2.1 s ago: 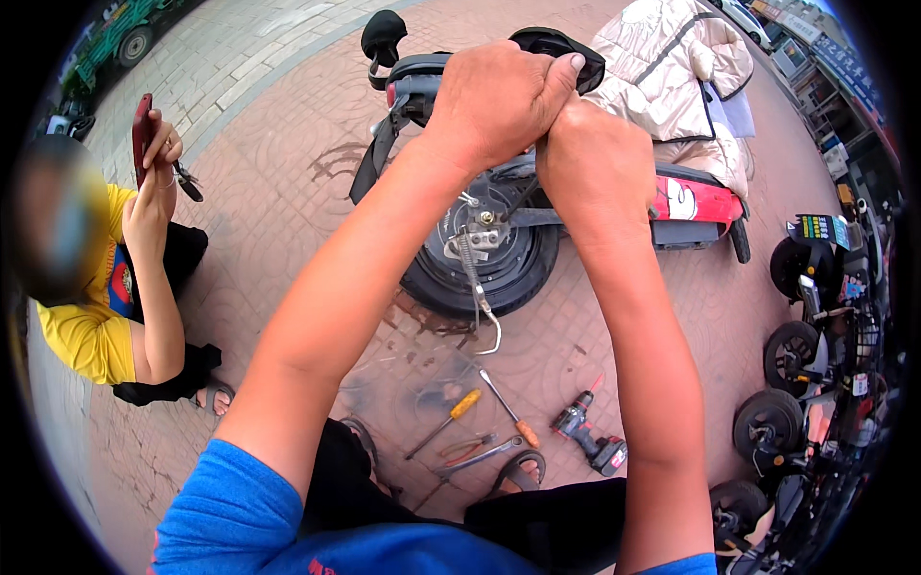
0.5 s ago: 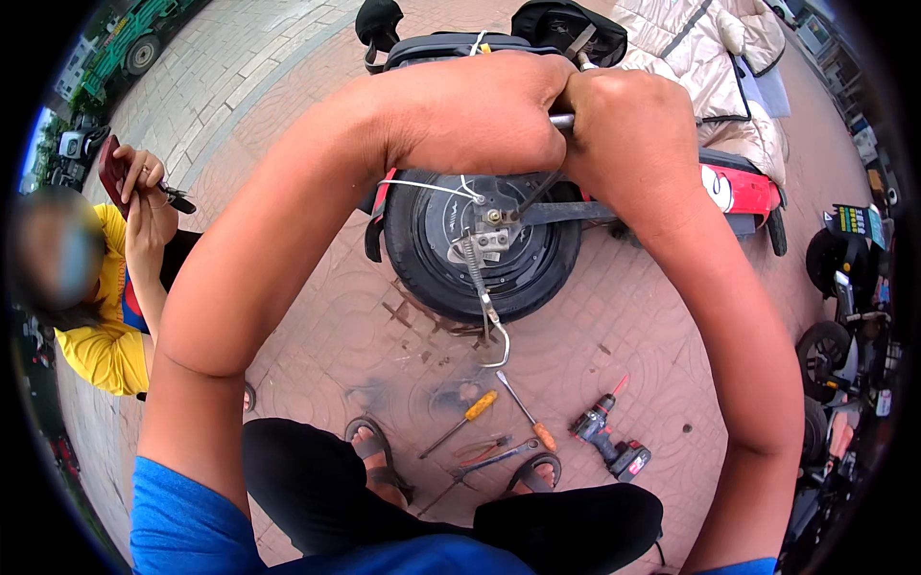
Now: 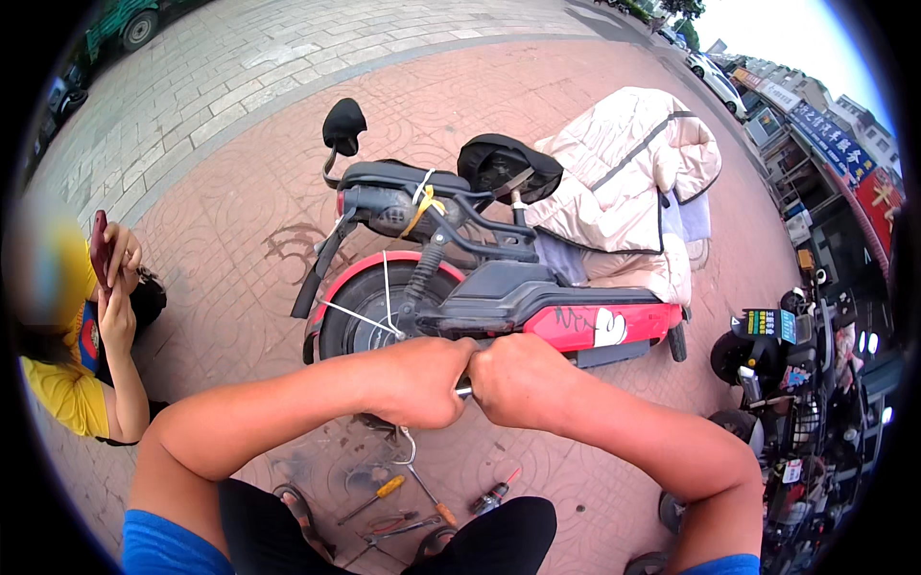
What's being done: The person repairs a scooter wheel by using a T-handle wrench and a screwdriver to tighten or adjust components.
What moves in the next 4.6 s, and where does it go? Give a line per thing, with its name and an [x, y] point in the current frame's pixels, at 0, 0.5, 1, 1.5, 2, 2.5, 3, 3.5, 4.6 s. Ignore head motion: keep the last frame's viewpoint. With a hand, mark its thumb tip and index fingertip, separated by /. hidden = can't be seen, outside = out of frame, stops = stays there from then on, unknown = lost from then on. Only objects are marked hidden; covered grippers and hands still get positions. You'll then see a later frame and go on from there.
metal T-handle socket wrench: [465, 388] [472, 377] [461, 394] [462, 384] [461, 383] [462, 383] [475, 385] [489, 405] [456, 355]
left hand: [447, 401]/[464, 365] [457, 390]/[458, 364] [466, 443]/[463, 443] [466, 460]/[464, 460] [472, 457]/[467, 453] [478, 454]/[468, 452] [519, 466]/[519, 470] [553, 422]/[561, 436] [409, 441]/[405, 401]
right hand: [489, 388]/[499, 386] [488, 372]/[497, 378] [491, 427]/[499, 418] [500, 427]/[492, 409] [503, 433]/[485, 400] [517, 426]/[489, 402] [528, 400]/[500, 396] [463, 368]/[421, 311] [419, 350]/[425, 333]

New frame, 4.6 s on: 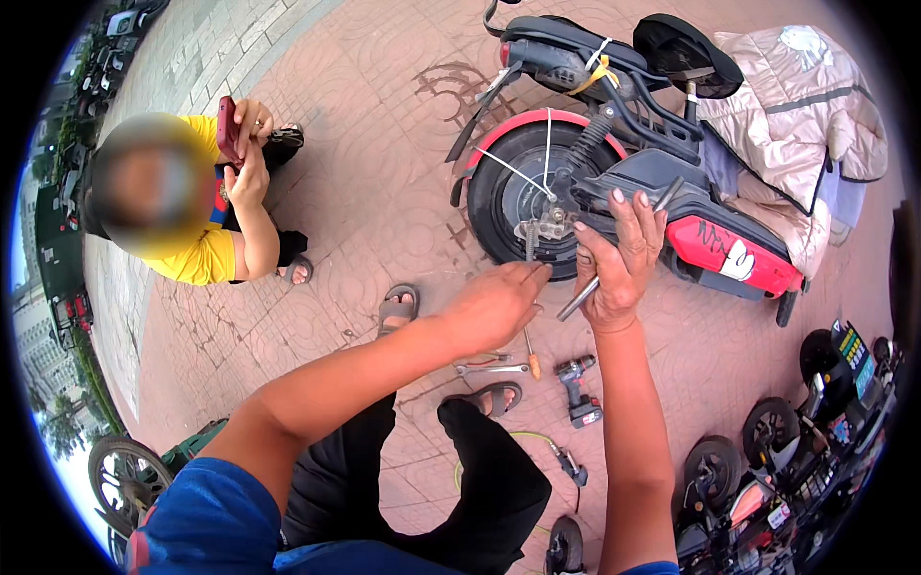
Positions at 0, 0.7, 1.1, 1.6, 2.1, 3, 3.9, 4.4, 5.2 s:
metal T-handle socket wrench: [604, 256] [609, 216] [625, 227] [644, 243] [618, 232] [649, 366] [577, 373] [605, 371] [580, 356]
small metal bracket plate: hidden hidden hidden hidden hidden [606, 260] [577, 344] [575, 305] [574, 303]
left hand: [535, 309]/[543, 271] [605, 222]/[605, 215] [610, 227]/[606, 214] [607, 247]/[611, 233] [573, 223]/[584, 211] [605, 265]/[602, 261] [573, 336]/[575, 338] [572, 304]/[573, 303] [566, 301]/[557, 295]
right hand: [573, 240]/[583, 225] [608, 244]/[626, 217] [612, 231]/[618, 222] [622, 241]/[626, 230] [628, 250]/[629, 241] [676, 361]/[685, 351] [586, 351]/[586, 347] [597, 373]/[597, 363] [558, 379]/[559, 372]

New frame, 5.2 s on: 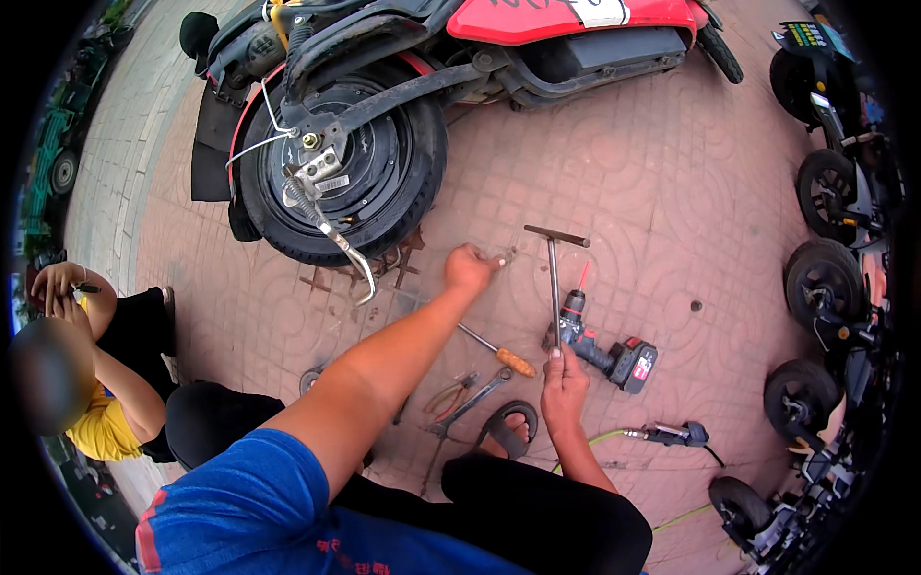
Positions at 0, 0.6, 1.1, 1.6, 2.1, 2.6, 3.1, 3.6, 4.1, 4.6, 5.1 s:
metal T-handle socket wrench: [555, 302] [541, 306] [536, 306] [559, 297] [543, 300] [555, 301] [553, 305] [540, 303] [548, 290] [543, 286] [525, 283]
small metal bracket plate: [508, 256] [504, 254] [500, 255] [502, 248] [500, 249] [503, 244] [504, 241] [499, 246] [506, 237] [506, 229] [498, 236]
left hand: [497, 261]/[481, 263] [497, 260]/[484, 264] [496, 259]/[484, 263] [496, 257]/[485, 263] [495, 259]/[485, 262] [496, 258]/[486, 262] [494, 250]/[483, 259] [493, 253]/[484, 261] [494, 250]/[485, 261] [495, 238]/[485, 258] [492, 240]/[487, 262]
right hand: [549, 353]/[548, 344] [546, 351]/[543, 343] [544, 351]/[543, 345] [551, 343]/[546, 338] [542, 341]/[539, 337] [547, 341]/[542, 340] [546, 338]/[542, 333] [542, 334]/[541, 334] [550, 329]/[548, 325] [546, 327]/[542, 329] [542, 322]/[543, 323]

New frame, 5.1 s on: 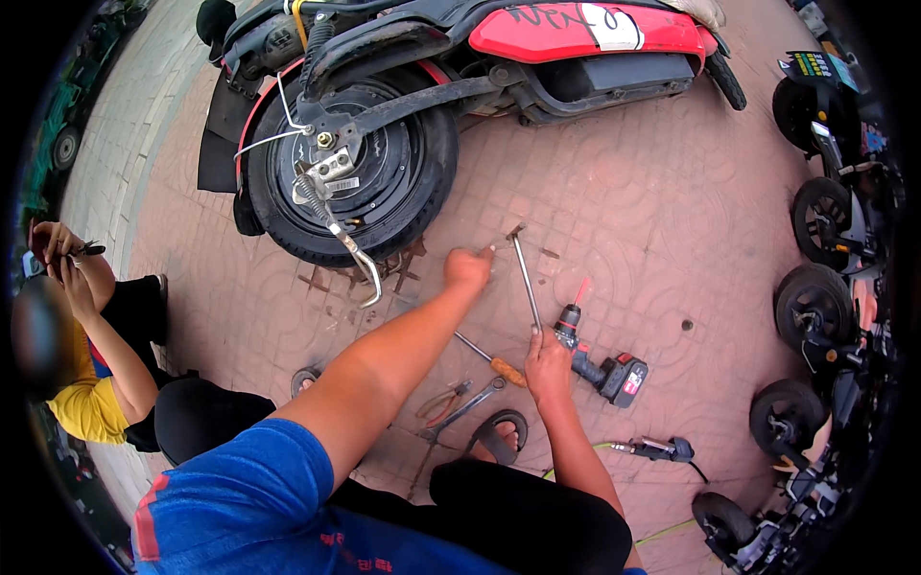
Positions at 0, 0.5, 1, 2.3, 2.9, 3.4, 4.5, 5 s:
metal T-handle socket wrench: [531, 295] [528, 294] [524, 294] [665, 281] stops
small metal bracket plate: [498, 247] [500, 246] [496, 252] [583, 250] [341, 119] [345, 127] [347, 114] [475, 238]
left hand: [492, 250]/[485, 272] [491, 246]/[486, 269] [486, 250]/[485, 269] [491, 361]/[504, 356] [295, 145]/[303, 140] [328, 134]/[333, 134] [324, 116]/[330, 115] [424, 179]/[455, 183]
right hand: [539, 333]/[539, 334] [537, 335]/[537, 340] [536, 338]/[533, 338] [575, 259]/[585, 254] [358, 124]/[346, 118] [353, 118]/[357, 113] [366, 107]/[364, 99] [487, 238]/[469, 230]

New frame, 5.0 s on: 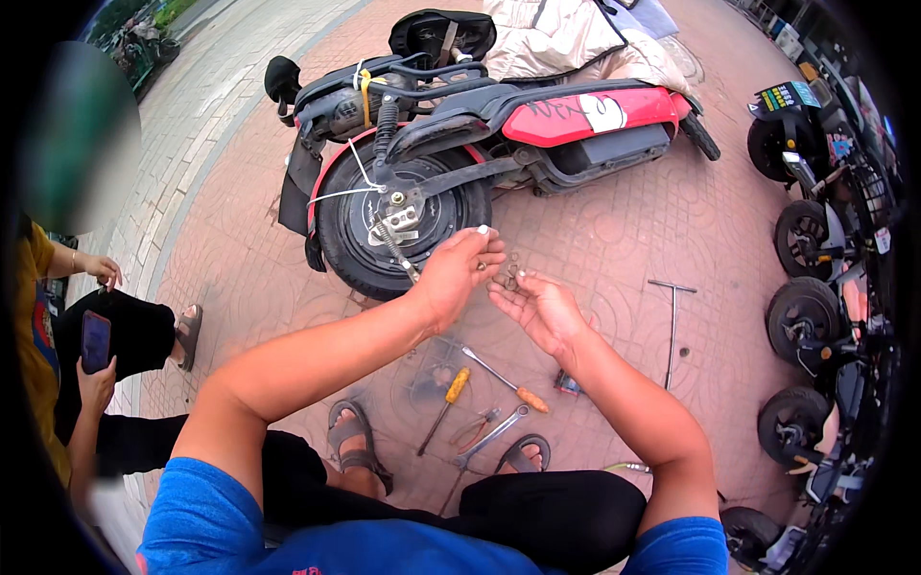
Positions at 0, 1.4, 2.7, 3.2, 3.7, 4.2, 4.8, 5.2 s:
metal T-handle socket wrench: [672, 333] [672, 333] [499, 145] [404, 132] [388, 122] [373, 133] [349, 126] [378, 123]
left hand: [480, 229]/[498, 235] [438, 393]/[447, 379] [448, 215]/[461, 183] [380, 178]/[393, 159] [416, 18]/[438, 38] [343, 32]/[358, 24] [309, 189]/[284, 137] [384, 149]/[396, 117]
right hand: [519, 276]/[506, 271] [700, 360]/[710, 354] [498, 44]/[450, 59] [353, 60]/[339, 75] [366, 65]/[362, 75] [363, 85]/[360, 90] [338, 52]/[326, 39] [366, 88]/[366, 77]

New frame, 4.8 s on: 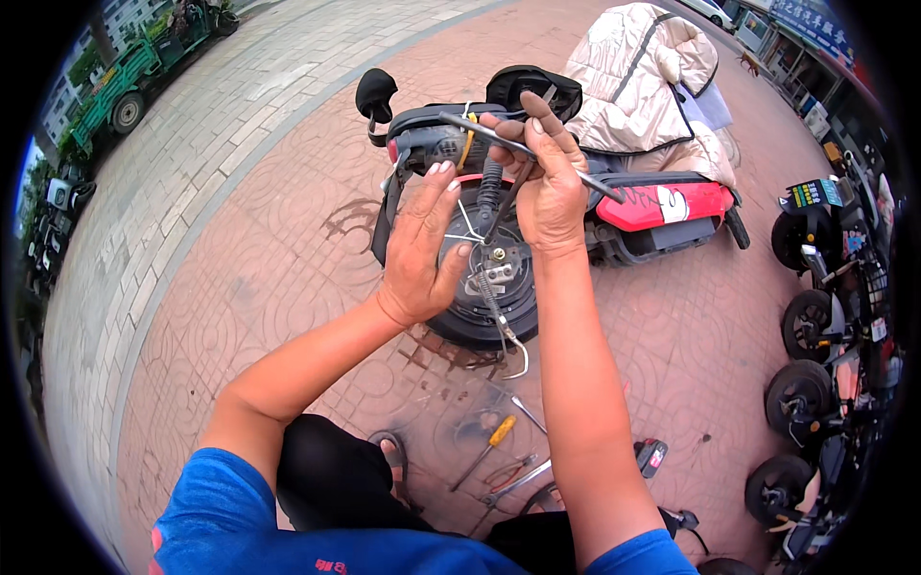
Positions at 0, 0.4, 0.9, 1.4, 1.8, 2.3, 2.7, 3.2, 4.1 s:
left hand: [470, 241]/[458, 182] [523, 214]/[536, 185] [517, 219]/[516, 207] [511, 209]/[499, 199] [514, 221]/[510, 217] [506, 218]/[508, 213] [514, 222]/[511, 215] [510, 213]/[513, 201] [505, 231]/[506, 210]
right hand: [537, 121]/[518, 98] [526, 153]/[522, 140] [503, 109]/[469, 133] [560, 128]/[515, 121] [509, 183]/[517, 153] [497, 164]/[509, 144] [488, 126]/[480, 145] [546, 119]/[519, 104] [505, 181]/[513, 170]

